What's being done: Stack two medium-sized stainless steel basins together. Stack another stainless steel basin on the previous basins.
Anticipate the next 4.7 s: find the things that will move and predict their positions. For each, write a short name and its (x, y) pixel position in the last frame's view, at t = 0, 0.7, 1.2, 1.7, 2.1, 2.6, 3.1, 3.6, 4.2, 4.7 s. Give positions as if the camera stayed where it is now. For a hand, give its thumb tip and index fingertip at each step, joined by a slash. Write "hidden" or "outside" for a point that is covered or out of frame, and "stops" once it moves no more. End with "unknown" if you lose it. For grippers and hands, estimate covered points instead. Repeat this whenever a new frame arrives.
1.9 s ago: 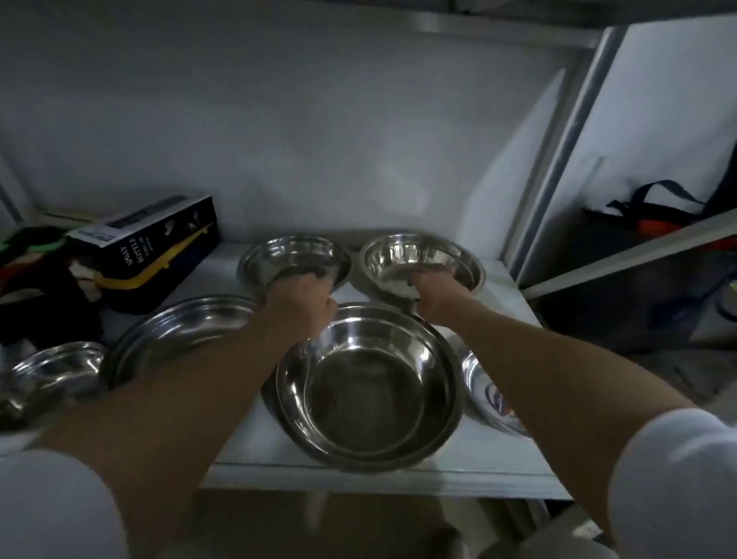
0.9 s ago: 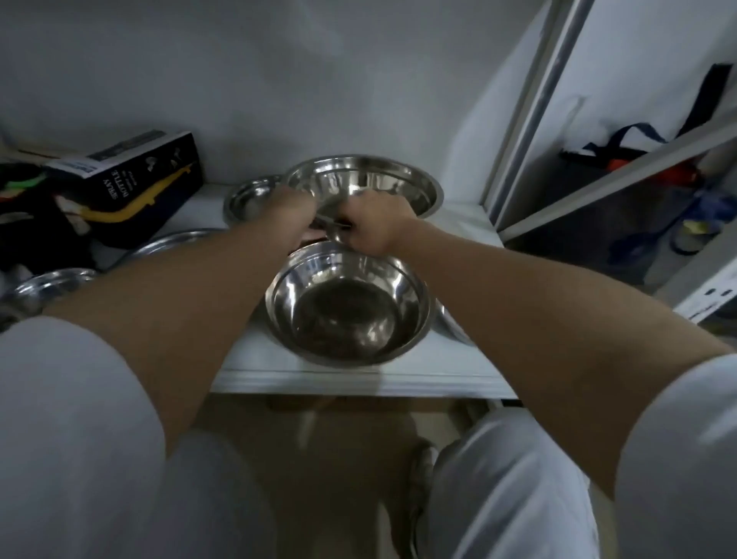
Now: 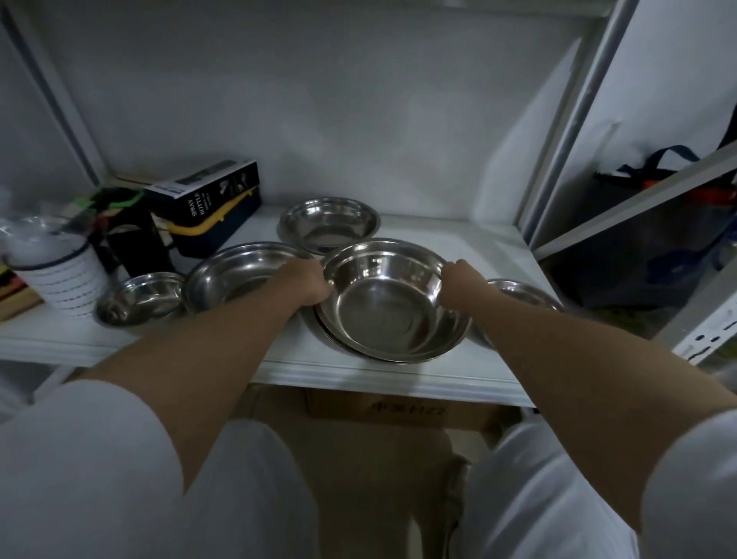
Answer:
deep stainless steel basin: (389, 299) (373, 298) (373, 298) (373, 298) (373, 298) (373, 298) (373, 298) (392, 302) (391, 214) (378, 217)
large stainless steel basin: (380, 325) (380, 325) (380, 325) (380, 325) (380, 325) (380, 325) (380, 325) (389, 315) (390, 228) (378, 229)
medium stainless steel basin: (329, 224) (322, 217) (324, 220) (276, 208) (235, 267) (249, 282) (263, 271) stops
left hand: (328, 283)/(319, 290) (300, 226)/(293, 231) (296, 225)/(289, 229) (237, 210)/(227, 214) (179, 284)/(179, 283) (195, 276)/(190, 283) (270, 244)/(263, 250) (356, 253)/(351, 265) (335, 219)/(327, 224) (332, 224)/(322, 229)
right hand: (447, 292)/(447, 282) (355, 228)/(363, 225) (356, 227)/(368, 224) (334, 204)/(343, 204) (297, 254)/(306, 255) (314, 270)/(314, 267) (403, 252)/(404, 249) (443, 270)/(450, 273) (452, 224)/(450, 236) (421, 239)/(422, 235)

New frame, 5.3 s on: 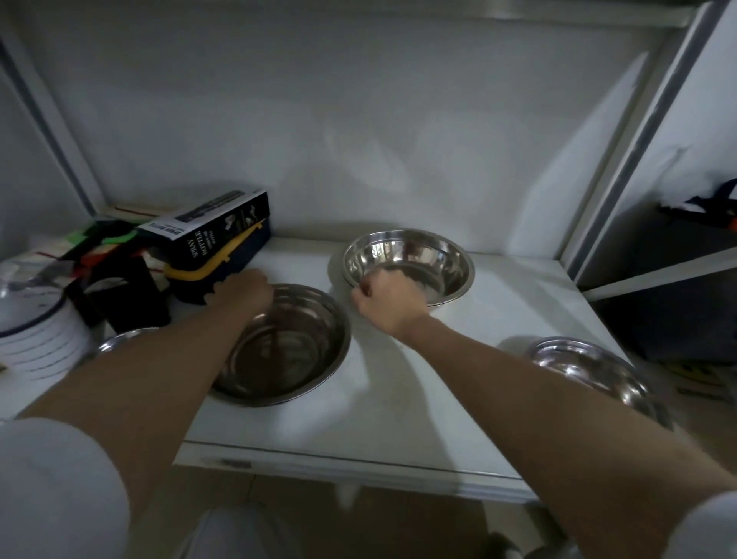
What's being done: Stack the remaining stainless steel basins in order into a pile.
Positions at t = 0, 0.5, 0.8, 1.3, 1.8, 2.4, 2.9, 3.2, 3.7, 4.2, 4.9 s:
large stainless steel basin: (409, 274) (409, 274) (409, 274) (409, 274) (409, 274) (409, 274) (409, 274) (409, 274) (410, 268) (400, 326) (399, 386)
medium stainless steel basin: (276, 343) (305, 337) (379, 372) (421, 398) (424, 370) (419, 256) (412, 259) (409, 263) (408, 264) (400, 313) (399, 376)
steel basin with white label: (276, 350) (308, 342) (378, 375) (415, 400) (419, 373) (417, 265) hidden hidden hidden hidden hidden
left hand: (263, 293)/(256, 293) (270, 294)/(274, 296) (327, 324)/(325, 319) (339, 353)/(347, 354) (333, 329)/(340, 331) (346, 241)/(342, 246) (357, 260)/(349, 260) (350, 267)/(346, 262) (346, 271)/(337, 270) (325, 306)/(316, 305) (314, 367)/(311, 359)
right hand: (355, 285)/(365, 300) (382, 313)/(380, 321) (449, 335)/(452, 338) (487, 370)/(491, 378) (486, 331)/(492, 340) (492, 242)/(481, 244) (464, 268)/(452, 256) (462, 278)/(457, 264) (464, 279)/(465, 278) (470, 322)/(468, 323) (480, 387)/(474, 387)

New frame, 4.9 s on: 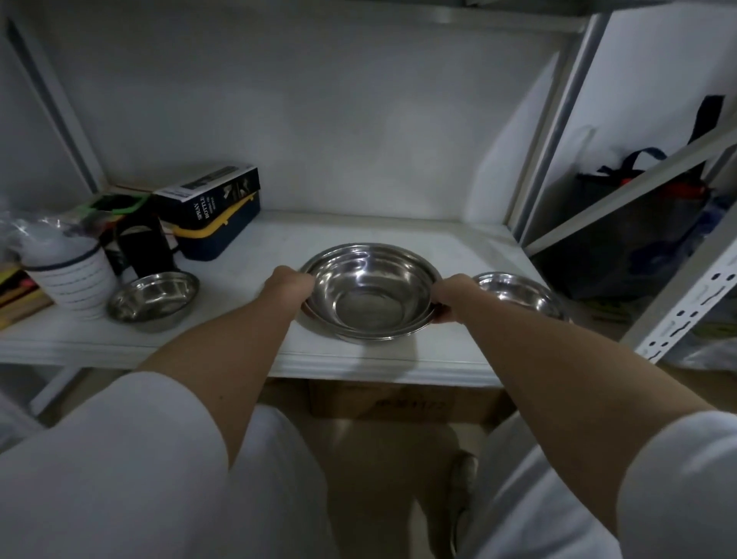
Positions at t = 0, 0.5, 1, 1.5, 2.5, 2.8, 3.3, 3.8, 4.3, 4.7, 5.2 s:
small steel basin with red sticker: (518, 300) (518, 300) (516, 304) (500, 263) (365, 286) hidden hidden hidden (371, 294) stops
smallest steel bowl: (153, 300) (153, 300) (153, 300) (153, 300) (153, 300) (153, 300) (168, 299) (218, 266) (379, 261) (371, 283) (371, 288)
left hand: (306, 291)/(303, 290) (367, 253)/(365, 245) (472, 274)/(470, 266) (454, 242)/(457, 242) (316, 265)/(309, 258) (195, 261)/(185, 257) (130, 296)/(127, 296) (179, 260)/(169, 256) (352, 258)/(349, 260) (349, 272)/(340, 275) (344, 279)/(337, 272)
right hand: (433, 302)/(429, 304) (486, 264)/(487, 266) (532, 274)/(539, 282) (541, 248)/(536, 253) (386, 256)/(390, 256) (262, 248)/(266, 249) (179, 288)/(186, 288) (244, 256)/(246, 254) (411, 254)/(408, 254) (402, 277)/(400, 276) (396, 276)/(399, 275)

